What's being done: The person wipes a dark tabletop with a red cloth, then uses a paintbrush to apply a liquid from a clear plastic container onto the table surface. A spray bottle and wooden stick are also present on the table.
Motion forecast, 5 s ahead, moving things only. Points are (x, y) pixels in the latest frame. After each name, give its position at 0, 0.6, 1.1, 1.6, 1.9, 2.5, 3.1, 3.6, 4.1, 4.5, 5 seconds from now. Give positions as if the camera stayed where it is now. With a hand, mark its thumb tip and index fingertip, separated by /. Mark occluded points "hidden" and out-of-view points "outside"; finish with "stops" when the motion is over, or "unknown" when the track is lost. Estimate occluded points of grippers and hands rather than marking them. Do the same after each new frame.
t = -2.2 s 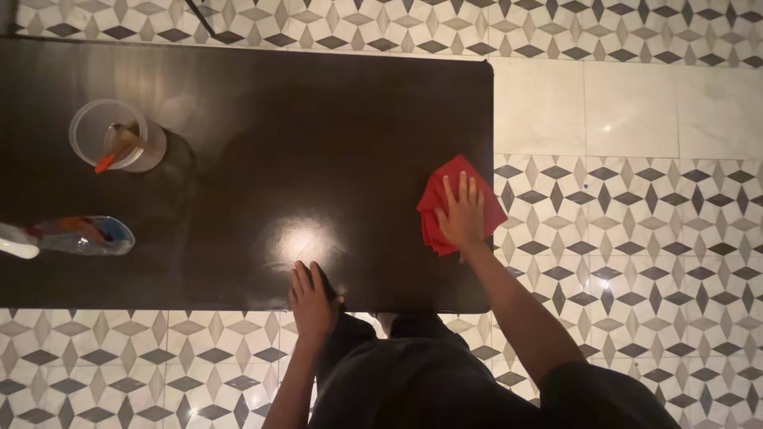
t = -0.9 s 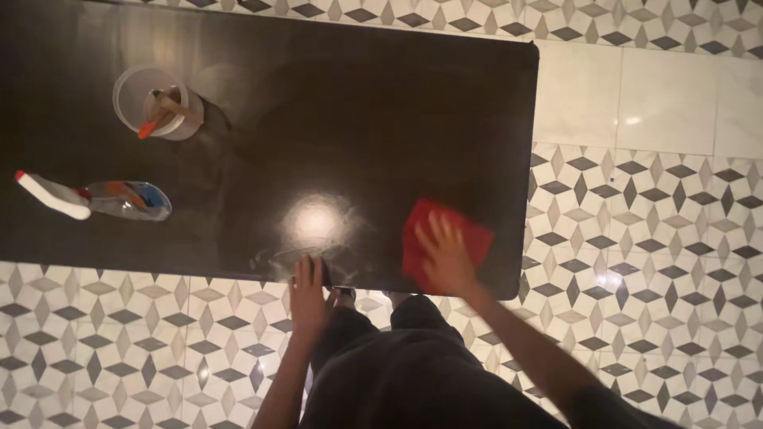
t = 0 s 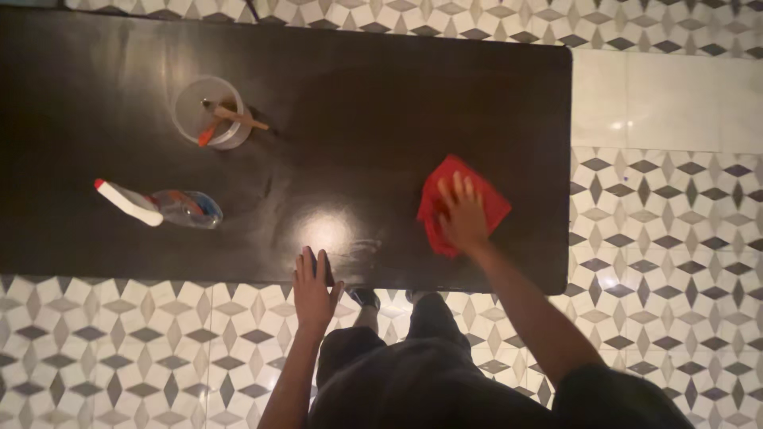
red cloth: (461, 205) (429, 247) (416, 194) (405, 258) (411, 185) (394, 265) (325, 268) (378, 266) (534, 266) (422, 260) (442, 257)
left hand: (342, 282)/(320, 250) (342, 278)/(322, 241) (345, 279)/(323, 242) (349, 277)/(328, 240) (351, 278)/(328, 242) (338, 282)/(322, 248) (302, 335)/(277, 307) (314, 314)/(305, 278) (335, 311)/(332, 276) stops
right hand: (440, 216)/(442, 180) (413, 261)/(412, 225) (395, 209)/(393, 172) (391, 288)/(378, 253) (394, 196)/(390, 161) (386, 294)/(367, 261) (310, 299)/(294, 262) (361, 292)/(353, 258) (517, 270)/(541, 249) (401, 285)/(405, 251) (427, 267)/(434, 235)

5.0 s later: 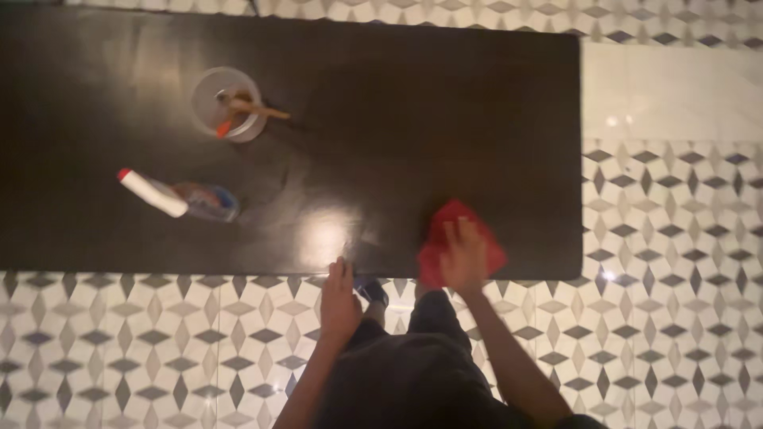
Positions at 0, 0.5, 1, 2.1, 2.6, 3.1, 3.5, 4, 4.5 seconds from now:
red cloth: (459, 244) (531, 249) (529, 246) (532, 223) (515, 186) (534, 152) (539, 176) (504, 150) (520, 132)
left hand: (351, 298)/(347, 263) (360, 293)/(350, 260) (411, 270)/(396, 235) (451, 242)/(426, 199) (450, 242)/(425, 200) (453, 244)/(428, 201) (451, 246)/(426, 202) stops
right hand: (443, 255)/(451, 223) (513, 247)/(536, 225) (511, 244)/(534, 221) (515, 234)/(513, 201) (498, 201)/(496, 168) (519, 157)/(528, 125) (523, 187)/(524, 154) (485, 163)/(486, 129) (498, 139)/(506, 106)

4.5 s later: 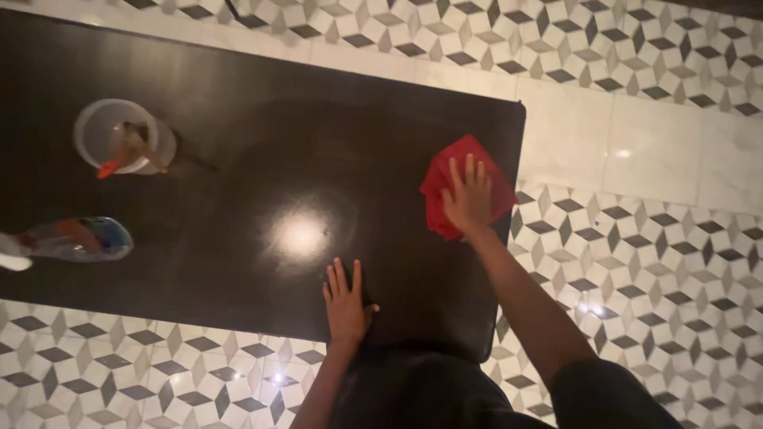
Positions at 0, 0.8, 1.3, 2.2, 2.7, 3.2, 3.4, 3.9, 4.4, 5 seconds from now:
red cloth: (466, 187) (432, 190) (425, 233) (403, 210) (357, 241) (307, 189) (308, 225) (288, 194) (305, 211) (304, 255)
left hand: (376, 307)/(355, 261) (329, 308)/(301, 264) (314, 314)/(289, 265) (297, 319)/(276, 266) (297, 317)/(274, 266) (301, 316)/(277, 265) (302, 317)/(278, 266) (296, 316)/(279, 269) (281, 330)/(267, 288) (242, 344)/(223, 312)
right hand: (444, 191)/(453, 158) (410, 197)/(413, 162) (407, 242)/(408, 208) (384, 214)/(389, 181) (343, 256)/(334, 221) (291, 202)/(280, 169) (299, 242)/(280, 210) (276, 210)/(258, 178) (293, 227)/(274, 193) (293, 273)/(272, 242)

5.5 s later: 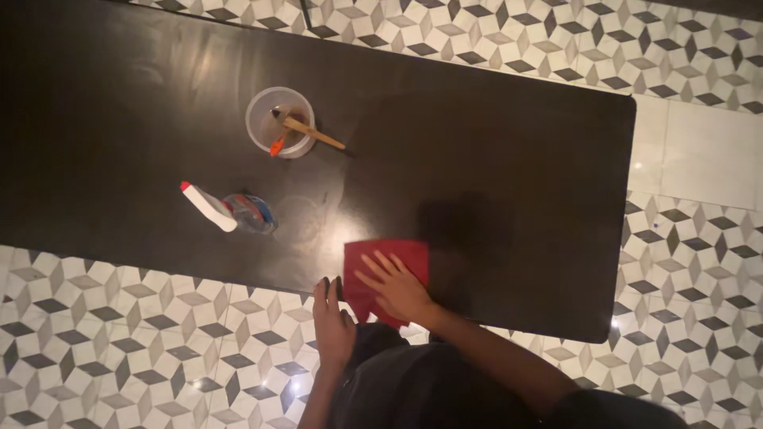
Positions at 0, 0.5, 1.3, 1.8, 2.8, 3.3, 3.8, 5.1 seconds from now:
red cloth: (385, 279) (379, 265) (436, 298) (586, 315) (512, 294) (576, 305) (434, 281) (421, 288)
left hand: (341, 315)/(335, 280) (334, 316)/(328, 280) (384, 300)/(384, 266) (405, 307)/(400, 267) (408, 309)/(403, 269) (410, 306)/(403, 268) (408, 290)/(388, 266) (381, 305)/(373, 298)
right hand: (378, 301)/(357, 272) (366, 286)/(349, 256) (425, 320)/(417, 286) (559, 330)/(580, 303) (493, 305)/(497, 277) (551, 306)/(569, 282) (414, 304)/(405, 274) (407, 325)/(401, 275)

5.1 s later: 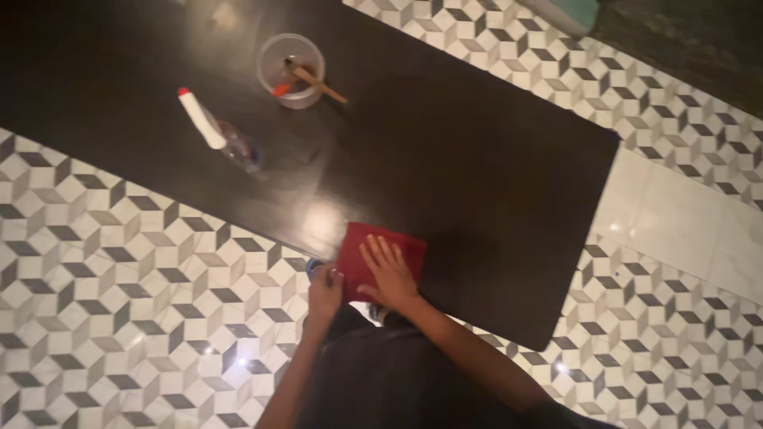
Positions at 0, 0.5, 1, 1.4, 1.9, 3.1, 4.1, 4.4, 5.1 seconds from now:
red cloth: (380, 262) (364, 253) (349, 268) (339, 285) (351, 281) (298, 290) (257, 250) (259, 243) (270, 222)
clear plastic container with brushes: (291, 70) (291, 70) (291, 70) (291, 70) (291, 70) (291, 70) (291, 70) (291, 70) (392, 119)
left hand: (340, 273)/(334, 265) (304, 294)/(303, 282) (297, 289)/(297, 280) (309, 285)/(305, 266) (350, 283)/(352, 254) (302, 280)/(303, 275) (264, 246)/(268, 243) (263, 241)/(264, 237) (275, 223)/(275, 215)
right hand: (359, 294)/(364, 245) (337, 275)/(338, 237) (330, 296)/(320, 272) (345, 279)/(338, 264) (372, 272)/(358, 258) (372, 261)/(361, 256) (347, 199)/(357, 178) (366, 167)/(373, 157) (415, 147)/(416, 148)

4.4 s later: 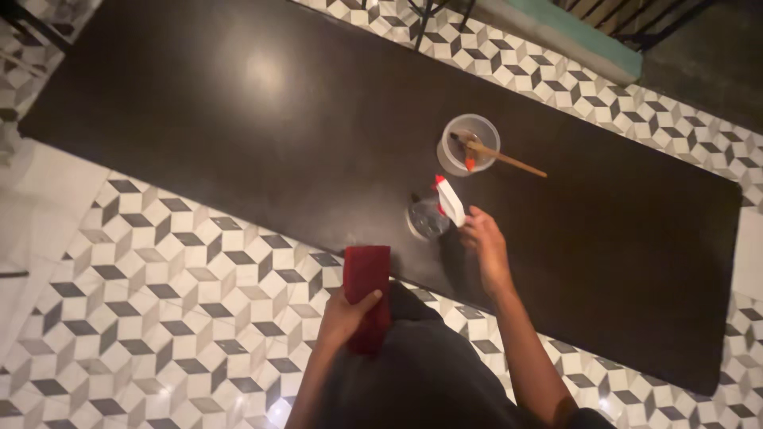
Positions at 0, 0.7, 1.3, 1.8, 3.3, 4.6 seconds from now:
red cloth: (367, 296) (375, 274) (374, 277) (353, 268) (288, 258) (206, 229)
clear plastic container with brushes: (469, 145) (488, 170) (440, 177) (409, 176) (307, 167) (307, 167)
spray bottle with white and red nozzle: (434, 212) (434, 212) (434, 212) (434, 212) (429, 268) (222, 161)
left hand: (375, 294)/(367, 288) (384, 275)/(376, 267) (383, 277)/(376, 268) (364, 263)/(352, 258) (298, 258)/(298, 253) (210, 220)/(212, 219)
right hand: (475, 223)/(473, 212) (493, 198)/(490, 198) (454, 206)/(451, 205) (434, 189)/(428, 182) (434, 277)/(445, 266) (287, 193)/(293, 180)

